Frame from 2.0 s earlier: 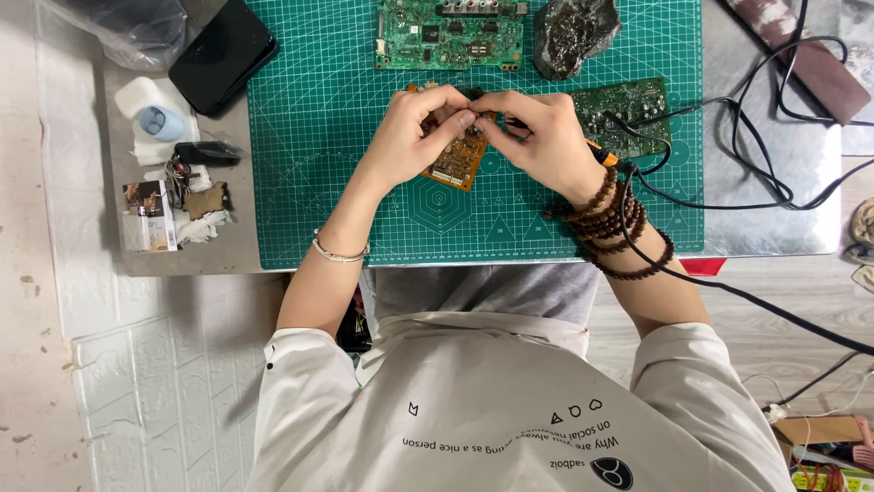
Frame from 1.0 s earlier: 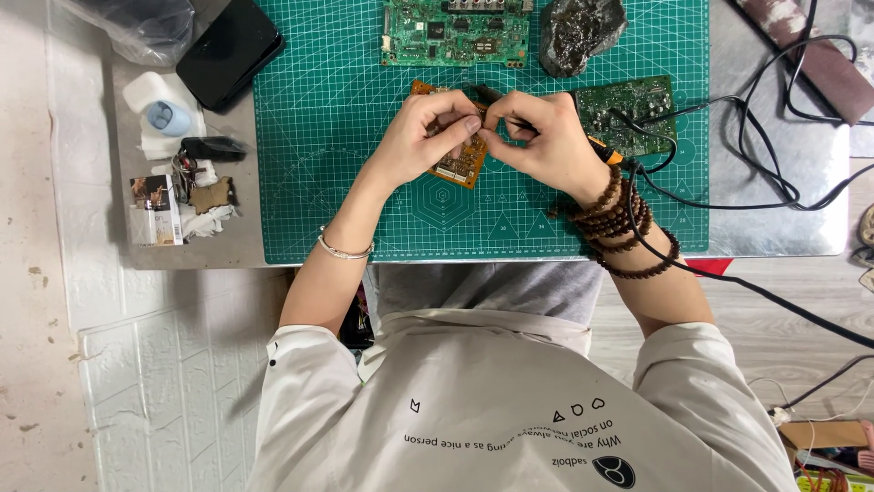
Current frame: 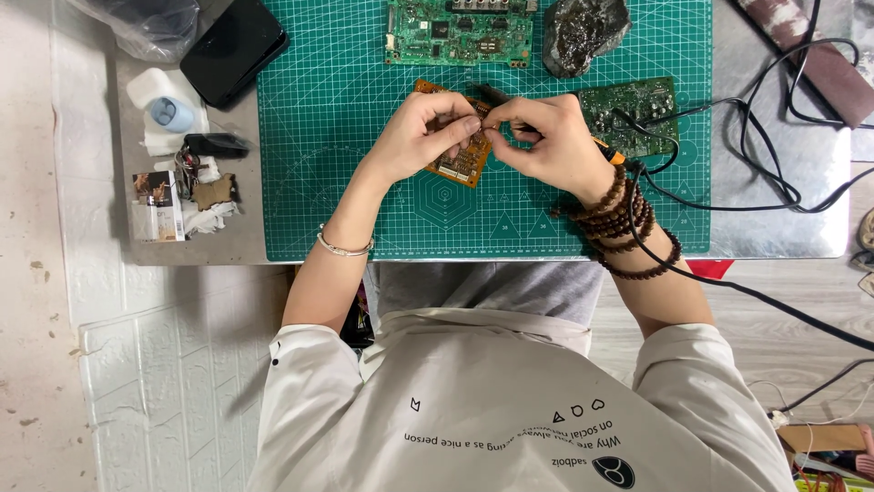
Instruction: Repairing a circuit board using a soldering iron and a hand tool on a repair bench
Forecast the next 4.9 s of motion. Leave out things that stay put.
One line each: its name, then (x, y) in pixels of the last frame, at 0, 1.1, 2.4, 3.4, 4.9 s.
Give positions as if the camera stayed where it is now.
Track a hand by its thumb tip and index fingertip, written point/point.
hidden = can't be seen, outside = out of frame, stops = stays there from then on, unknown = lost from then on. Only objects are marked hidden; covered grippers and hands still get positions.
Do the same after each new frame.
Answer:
left hand: (480, 123)/(476, 137) (493, 126)/(490, 135) (481, 112)/(480, 125) (482, 112)/(486, 123) (481, 115)/(487, 121)

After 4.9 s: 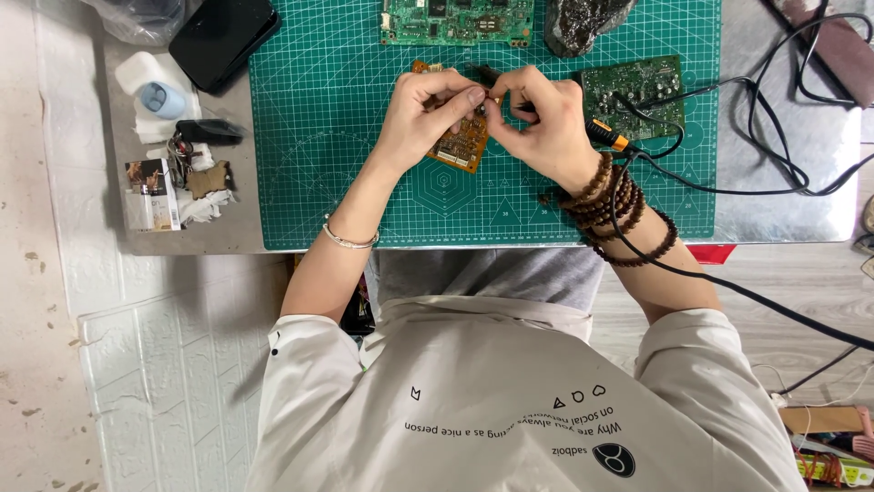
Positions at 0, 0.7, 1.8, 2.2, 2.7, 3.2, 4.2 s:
black tweezers: (527, 108) (528, 112) (522, 111) (519, 112) (517, 111) (522, 74) (509, 90)
tiny component with wire leads: (488, 93) (490, 97) (486, 96) (488, 96) (486, 95) (474, 79) (466, 83)
left hand: (481, 96)/(486, 102) (485, 99)/(490, 106) (483, 98)/(480, 110) (486, 98)/(481, 109) (487, 98)/(481, 110) (470, 80)/(476, 86) (460, 82)/(463, 97)
right hand: (486, 100)/(496, 96) (489, 102)/(500, 104) (491, 101)/(493, 94) (490, 101)/(495, 93) (490, 101)/(493, 95) (503, 77)/(494, 54) (485, 91)/(481, 78)

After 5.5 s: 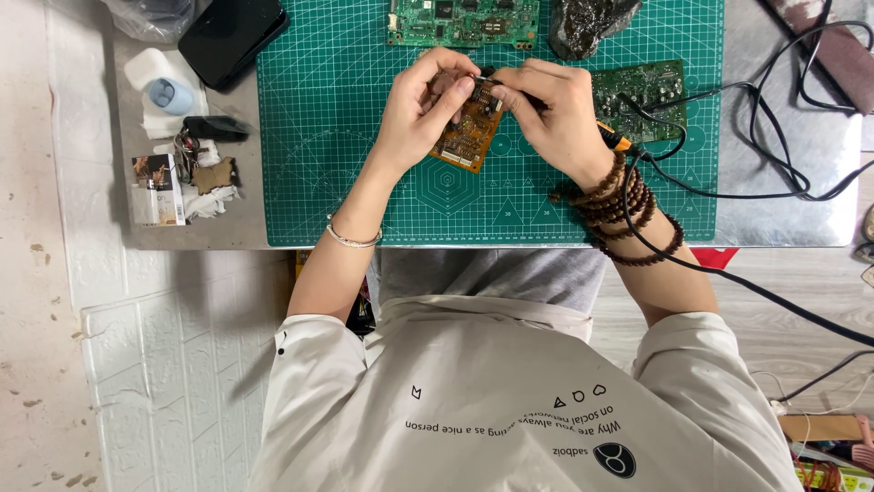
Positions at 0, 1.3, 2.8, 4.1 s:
left hand: (471, 82)/(478, 79) (473, 84)/(480, 84) (462, 73)/(470, 118) (466, 80)/(475, 77)

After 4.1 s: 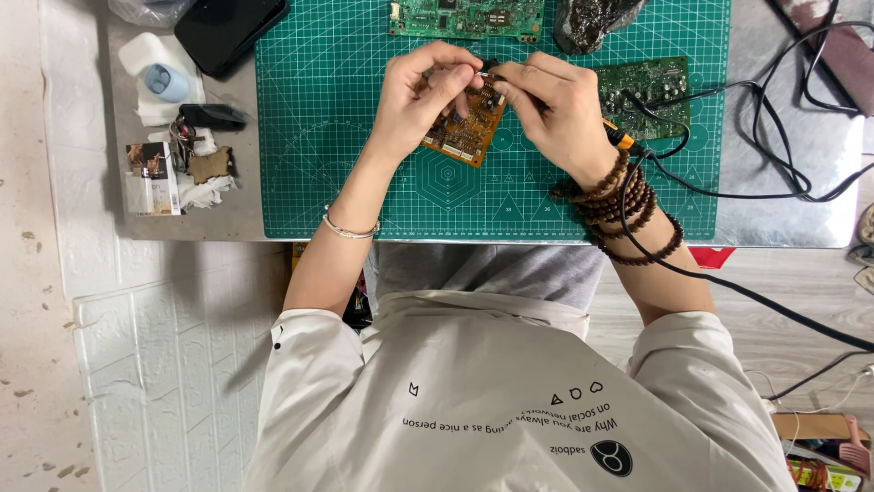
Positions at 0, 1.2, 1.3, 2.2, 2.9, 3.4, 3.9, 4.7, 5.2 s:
left hand: (471, 72)/(480, 69) (480, 83)/(484, 70) (482, 85)/(484, 68) (480, 78)/(488, 75) (485, 86)/(484, 64) (479, 81)/(489, 74) (491, 87)/(486, 69) (477, 76)/(482, 81) (479, 78)/(486, 75)

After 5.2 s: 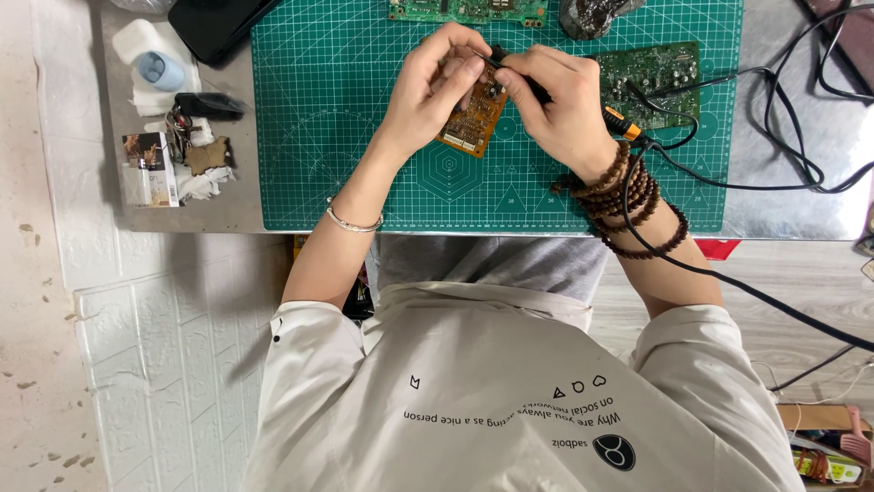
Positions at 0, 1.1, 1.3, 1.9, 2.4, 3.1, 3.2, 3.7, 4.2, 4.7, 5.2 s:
left hand: (480, 64)/(488, 61) (483, 64)/(483, 59) (489, 74)/(487, 63) (483, 65)/(485, 57) (479, 60)/(483, 79) (481, 62)/(487, 72) (483, 63)/(489, 70) (486, 63)/(485, 67) (488, 65)/(484, 64) (481, 55)/(489, 55) (487, 56)/(487, 51)

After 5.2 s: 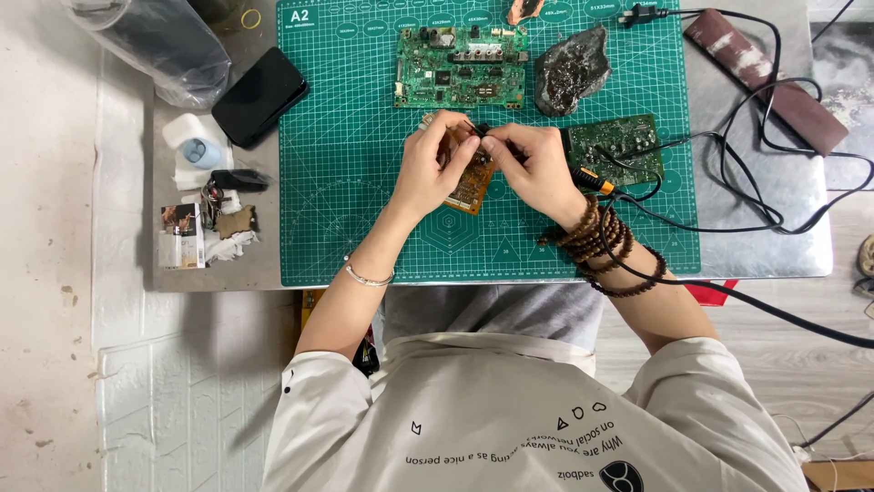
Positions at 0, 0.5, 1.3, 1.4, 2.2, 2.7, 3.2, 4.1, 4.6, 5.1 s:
black tweezers: (512, 148) (512, 149) (511, 151) (511, 152) (520, 121) (522, 123) (517, 128) (509, 153) stops
left hand: (475, 135)/(475, 131) (473, 135)/(473, 135) (470, 136)/(470, 149) (469, 134)/(468, 150) (468, 141)/(463, 139) (466, 143)/(468, 138) (444, 127)/(452, 122) (445, 136)/(451, 130) stops
right hand: (488, 137)/(479, 145) (488, 137)/(479, 145) (482, 141)/(483, 151) (481, 141)/(482, 152) (511, 119)/(512, 117) (513, 120)/(514, 113) (508, 125)/(505, 120) (492, 145)/(486, 139) stops

